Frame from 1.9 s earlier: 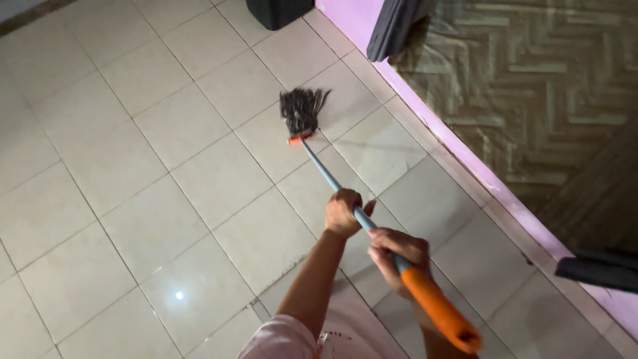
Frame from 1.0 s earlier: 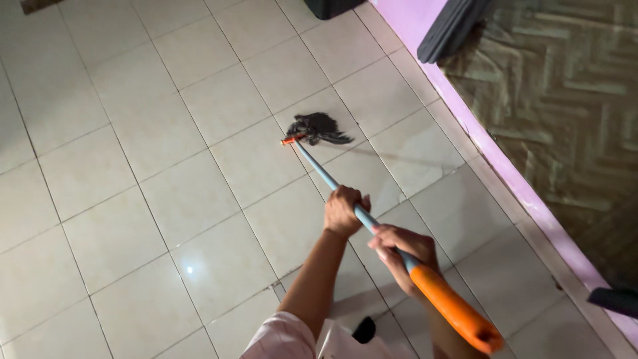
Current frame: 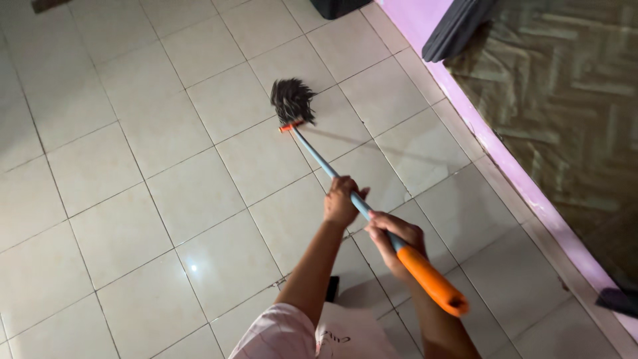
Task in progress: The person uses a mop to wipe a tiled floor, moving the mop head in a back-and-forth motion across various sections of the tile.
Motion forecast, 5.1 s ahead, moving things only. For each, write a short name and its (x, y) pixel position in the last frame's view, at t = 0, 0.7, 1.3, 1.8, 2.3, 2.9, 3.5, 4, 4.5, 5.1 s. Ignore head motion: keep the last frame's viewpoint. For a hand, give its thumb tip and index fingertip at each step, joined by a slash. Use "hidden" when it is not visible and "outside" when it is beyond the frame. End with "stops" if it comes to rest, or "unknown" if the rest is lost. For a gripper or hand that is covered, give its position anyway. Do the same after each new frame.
string mop with orange grip: (332, 175) (427, 268) (401, 152) (397, 111) (434, 151) (464, 115) (475, 65) (500, 78) (510, 149) (502, 142)
left hand: (367, 189)/(355, 190) (464, 291)/(450, 289) (408, 181)/(401, 162) (386, 147)/(392, 124) (459, 193)/(442, 190) (477, 150)/(467, 148) (458, 101)/(456, 81) (488, 121)/(482, 108) (513, 186)/(496, 185) (495, 175)/(487, 171)
right hand: (372, 228)/(371, 216) outside (409, 193)/(413, 189) (397, 141)/(401, 138) (462, 213)/(468, 202) (491, 157)/(489, 152) (494, 85)/(500, 81) (531, 106)/(538, 104) (556, 198)/(565, 193) (533, 193)/(544, 186)

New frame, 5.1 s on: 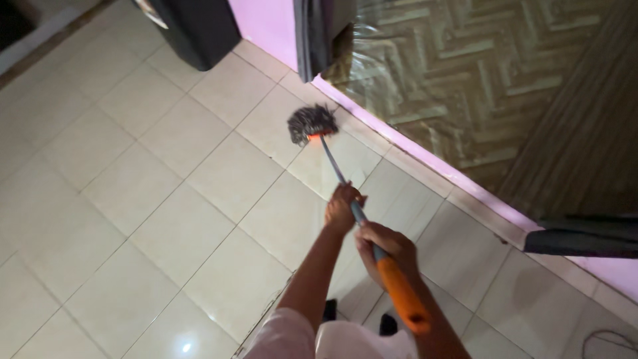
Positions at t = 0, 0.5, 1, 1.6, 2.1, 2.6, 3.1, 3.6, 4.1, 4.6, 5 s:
string mop with orange grip: (341, 178) (363, 159) (420, 206) (427, 250) (369, 338) (347, 284) (375, 287) outside outside (291, 307) (257, 300)
left hand: (365, 198)/(358, 196) (377, 181)/(360, 167) (435, 223)/(415, 208) (439, 256)/(432, 253) (396, 327)/(389, 331) (370, 290)/(359, 274) (384, 294)/(386, 279) outside outside (319, 291)/(316, 296) (290, 288)/(285, 290)
right hand: (357, 238)/(361, 230) (379, 210)/(384, 208) (450, 275)/(456, 275) (465, 337)/(469, 334) outside outside outside outside outside outside outside

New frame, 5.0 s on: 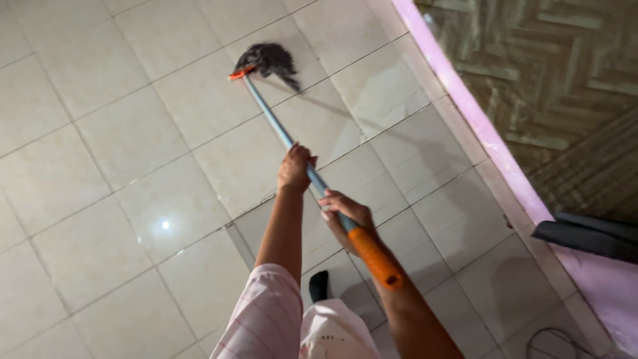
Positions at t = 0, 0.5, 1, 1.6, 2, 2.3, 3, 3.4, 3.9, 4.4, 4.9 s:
string mop with orange grip: (288, 143) (332, 221) (373, 334) (302, 295) (216, 198) (180, 159) (194, 221) (246, 311) (241, 336) (141, 253) (86, 181)
left hand: (315, 157)/(308, 158) (372, 228)/(357, 232) (419, 320)/(404, 325) (361, 281)/(351, 289) (263, 200)/(258, 205) (224, 172)/(217, 171) (259, 223)/(246, 226) (307, 294)/(298, 301) (303, 300)/(299, 305) (206, 233)/(205, 237) (148, 195)/(134, 169)
right hand: (325, 212)/(325, 209) (400, 314)/(398, 313) outside outside (241, 284)/(234, 277) (190, 239)/(185, 225) (224, 315)/(223, 316) outside outside (167, 356)/(165, 350) (92, 249)/(89, 245)

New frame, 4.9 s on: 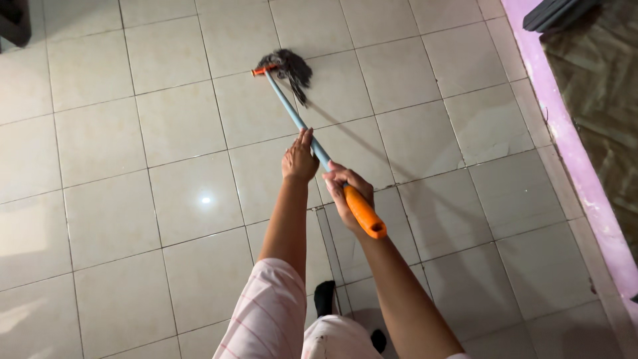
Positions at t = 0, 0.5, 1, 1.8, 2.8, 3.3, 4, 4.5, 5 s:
string mop with orange grip: (301, 126) (316, 168) (366, 305) (282, 259) (172, 162) (187, 247) outside (93, 320) (49, 194)
left hand: (314, 155)/(310, 129) (345, 186)/(332, 172) (410, 300)/(395, 301) (323, 247)/(316, 249) (219, 176)/(209, 171) (247, 245)/(234, 245) (242, 356)/outside (177, 302)/(172, 307) (123, 207)/(109, 188)
right hand: (330, 182)/(328, 178) (369, 242)/(366, 231) outside (351, 354)/outside (187, 235)/(184, 222) (213, 351)/(217, 354) outside outside (46, 256)/(45, 246)

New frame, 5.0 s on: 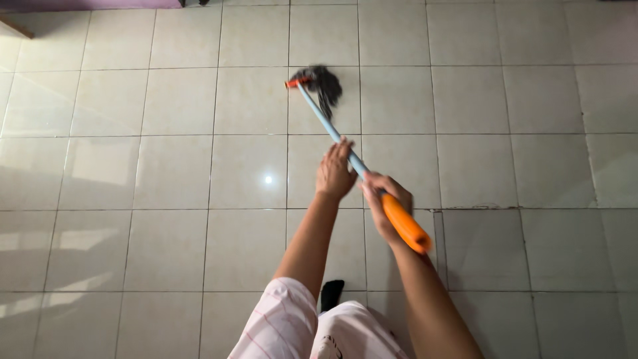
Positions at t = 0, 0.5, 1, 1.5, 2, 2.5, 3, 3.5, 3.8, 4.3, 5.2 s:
string mop with orange grip: (335, 137) (318, 126) (334, 205) (329, 330) (291, 272) (263, 207) (278, 278) outside outside (354, 303) (381, 281)
left hand: (356, 163)/(351, 143) (337, 150)/(331, 142) (368, 220)/(357, 219) (383, 329)/(367, 336) (333, 271)/(326, 275) (298, 221)/(294, 213) (318, 288)/(311, 281) outside outside (369, 315)/(365, 308) (387, 300)/(385, 284)
right hand: (366, 187)/(365, 179) (338, 184)/(342, 187) (375, 291)/(379, 298) outside outside (264, 295)/(267, 292) outside outside outside outside outside

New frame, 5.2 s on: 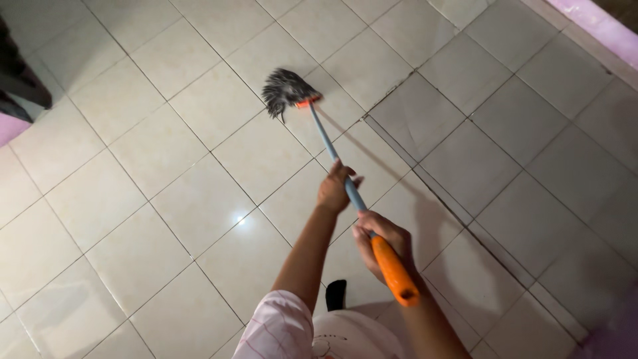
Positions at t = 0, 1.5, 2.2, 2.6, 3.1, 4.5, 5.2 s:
string mop with orange grip: (335, 158) (408, 186) (380, 147) (391, 204) (427, 313) (259, 233) (285, 330)
left hand: (361, 180)/(352, 173) (423, 200)/(416, 202) (391, 169)/(384, 167) (408, 215)/(392, 214) (454, 308)/(433, 307) (295, 235)/(285, 239) (334, 313)/(321, 316)
right hand: (356, 227)/(360, 226) (456, 260)/(452, 254) (404, 208)/(407, 201) (430, 282)/(437, 285) outside (298, 312)/(303, 315) outside

